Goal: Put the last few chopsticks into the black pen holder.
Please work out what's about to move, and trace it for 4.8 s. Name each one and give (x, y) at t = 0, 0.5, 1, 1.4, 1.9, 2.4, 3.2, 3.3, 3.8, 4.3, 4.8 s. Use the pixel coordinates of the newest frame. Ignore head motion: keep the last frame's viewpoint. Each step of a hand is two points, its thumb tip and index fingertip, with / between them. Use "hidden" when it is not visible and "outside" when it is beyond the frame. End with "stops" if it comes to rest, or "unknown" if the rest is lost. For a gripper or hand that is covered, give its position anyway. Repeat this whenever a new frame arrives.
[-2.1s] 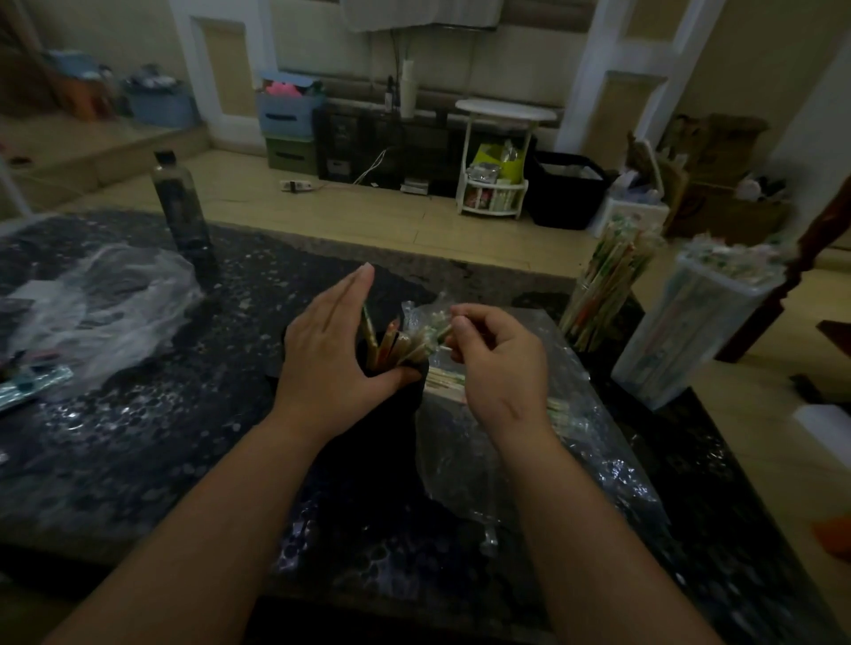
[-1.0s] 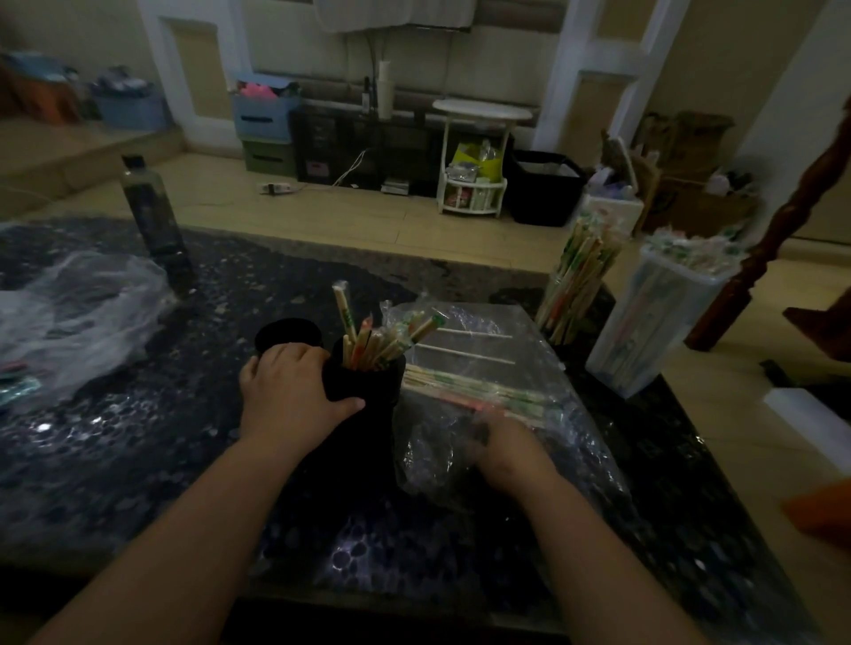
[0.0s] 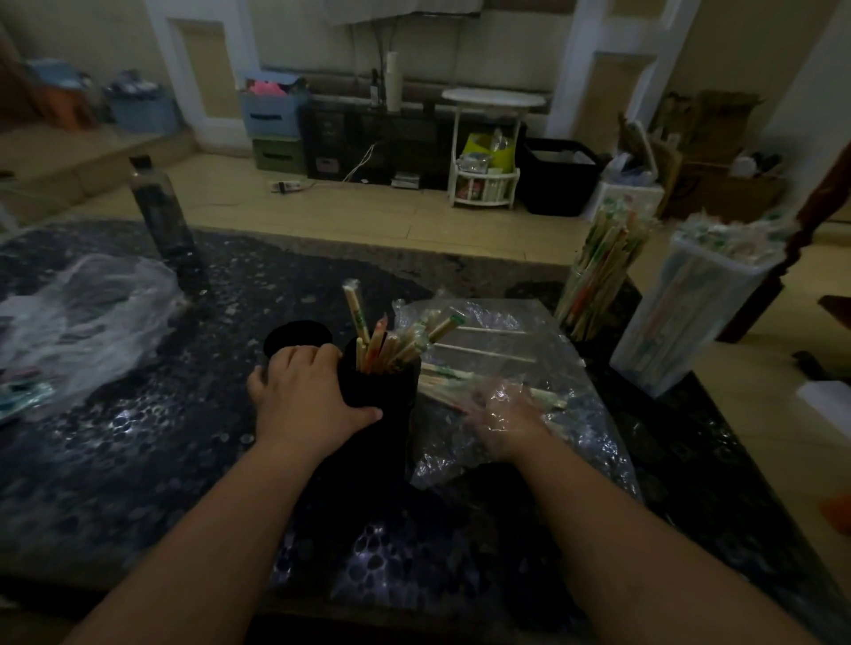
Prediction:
bunch of wrapped chopsticks with red and green print: (491, 402) (491, 403) (501, 410) (503, 426) (524, 437) (547, 466) (535, 358) (545, 365) (563, 334) (452, 295) (431, 283)

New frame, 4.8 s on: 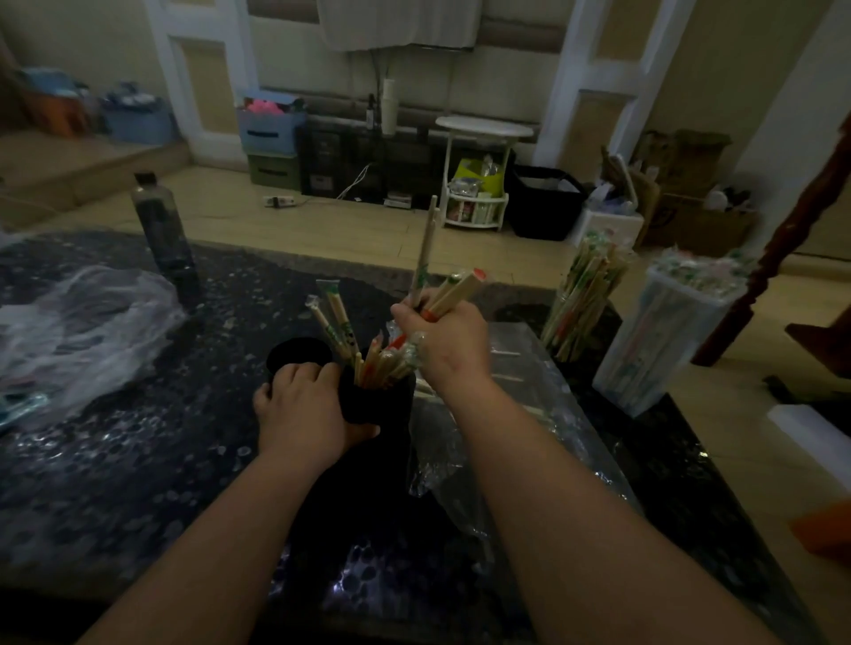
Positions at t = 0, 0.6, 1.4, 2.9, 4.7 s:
clear plastic package: (532, 406) (532, 406) (532, 406) (532, 406) (526, 430)
bunch of wrapped chopsticks with red and green print: (428, 306) (406, 322) (416, 343) stops
bunch of wrapped chopsticks with green print: (428, 391) (428, 391) (428, 391) (476, 400) (511, 467)
left hand: (379, 419)/(336, 368) (380, 418)/(337, 370) (381, 415)/(329, 341) (380, 411)/(328, 341) (425, 497)/(436, 464)
right hand: (393, 303)/(397, 313) (391, 283)/(408, 318) (487, 377)/(483, 378) (480, 423)/(486, 416) (521, 476)/(513, 472)

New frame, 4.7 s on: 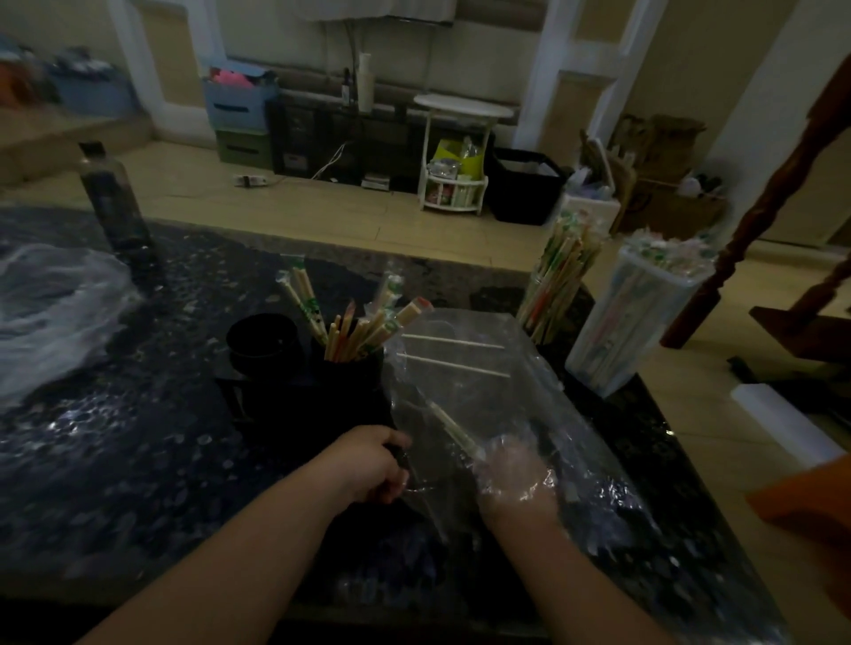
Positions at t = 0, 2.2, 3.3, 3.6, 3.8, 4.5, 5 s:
clear plastic package: (495, 412) (482, 403) (482, 403) (483, 411) (484, 411) (481, 402) (471, 420)
bunch of wrapped chopsticks with green print: (479, 450) (468, 433) (456, 433) (453, 438) (452, 455) (522, 464) (492, 407)
left hand: (394, 482)/(407, 448) (345, 372)/(292, 321) (391, 413)/(370, 464) (395, 445)/(394, 453) (384, 436)/(388, 445) (391, 438)/(395, 448) (363, 409)/(360, 421)
right hand: (492, 458)/(485, 454) (450, 423)/(450, 424) (446, 434)/(452, 420) (445, 445)/(445, 432) (433, 449)/(435, 451) (472, 465)/(488, 460) (459, 388)/(484, 404)

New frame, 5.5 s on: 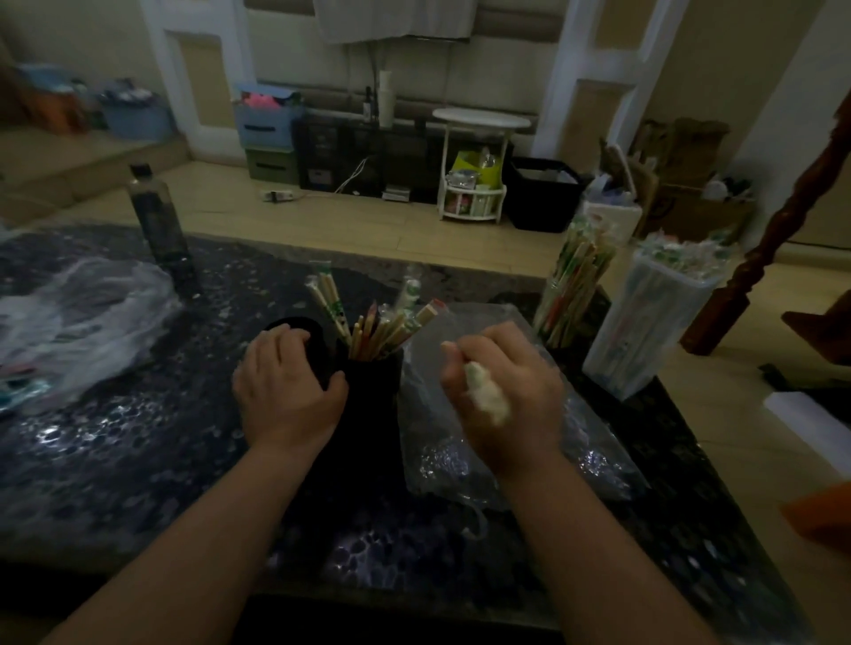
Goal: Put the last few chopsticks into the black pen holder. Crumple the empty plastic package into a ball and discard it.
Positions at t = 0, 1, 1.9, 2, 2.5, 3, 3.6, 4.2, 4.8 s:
clear plastic package: (459, 426) (459, 426) (459, 426) (459, 426) (459, 426) (514, 410) (519, 466) (527, 430) (578, 393)
bunch of wrapped chopsticks with green print: (485, 390) (421, 317) (389, 324) stops
left hand: (337, 374)/(304, 342) (348, 381)/(320, 336) (350, 388)/(332, 347) (347, 390)/(333, 359) (391, 414)/(404, 406) (405, 448)/(441, 408) (394, 459)/(437, 410) (432, 423)/(431, 420) (524, 493)/(512, 379)
right hand: (458, 332)/(457, 361) (401, 307)/(397, 322) (388, 333)/(402, 318) (396, 348)/(409, 332) (508, 375)/(503, 374) (583, 442)/(592, 428) (578, 486)/(550, 444) (553, 453)/(556, 455) (534, 433)/(529, 430)

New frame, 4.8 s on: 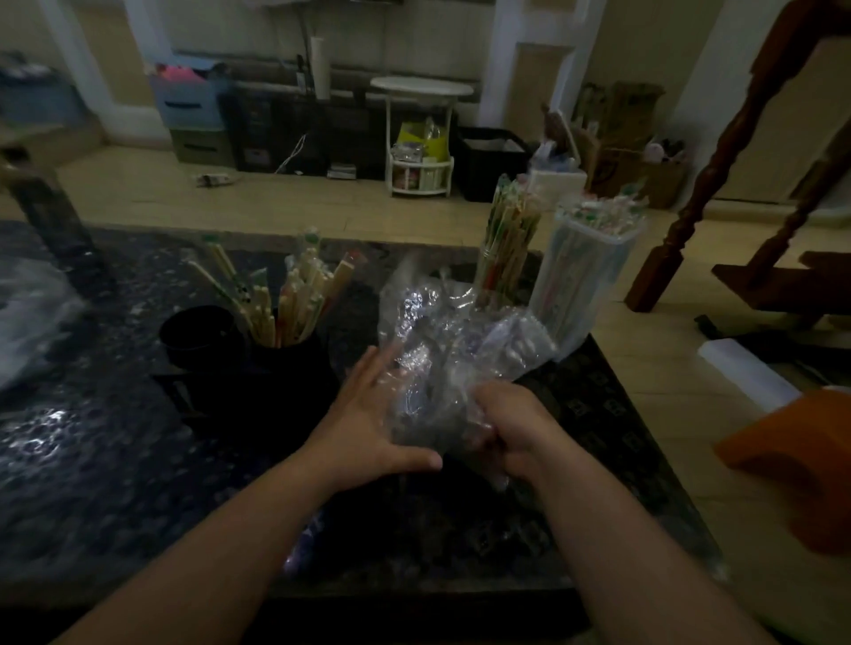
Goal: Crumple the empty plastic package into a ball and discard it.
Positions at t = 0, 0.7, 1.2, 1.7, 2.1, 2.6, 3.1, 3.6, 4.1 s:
clear plastic package: (452, 359) (435, 323) (466, 329) (440, 318) (440, 325) (490, 332) (624, 317) outside outside
left hand: (445, 465)/(432, 351) (394, 351)/(412, 340) (462, 376)/(409, 302) (407, 341)/(416, 321) (410, 356)/(435, 338) (426, 363)/(427, 331) (484, 349)/(481, 318) (647, 370)/(645, 357) (788, 473)/(777, 451)
right hand: (461, 403)/(454, 401) (420, 371)/(435, 338) (468, 350)/(450, 342) (458, 327)/(456, 341) (420, 362)/(424, 348) (476, 360)/(478, 379) (575, 344)/(596, 382) (776, 419)/(807, 464) outside

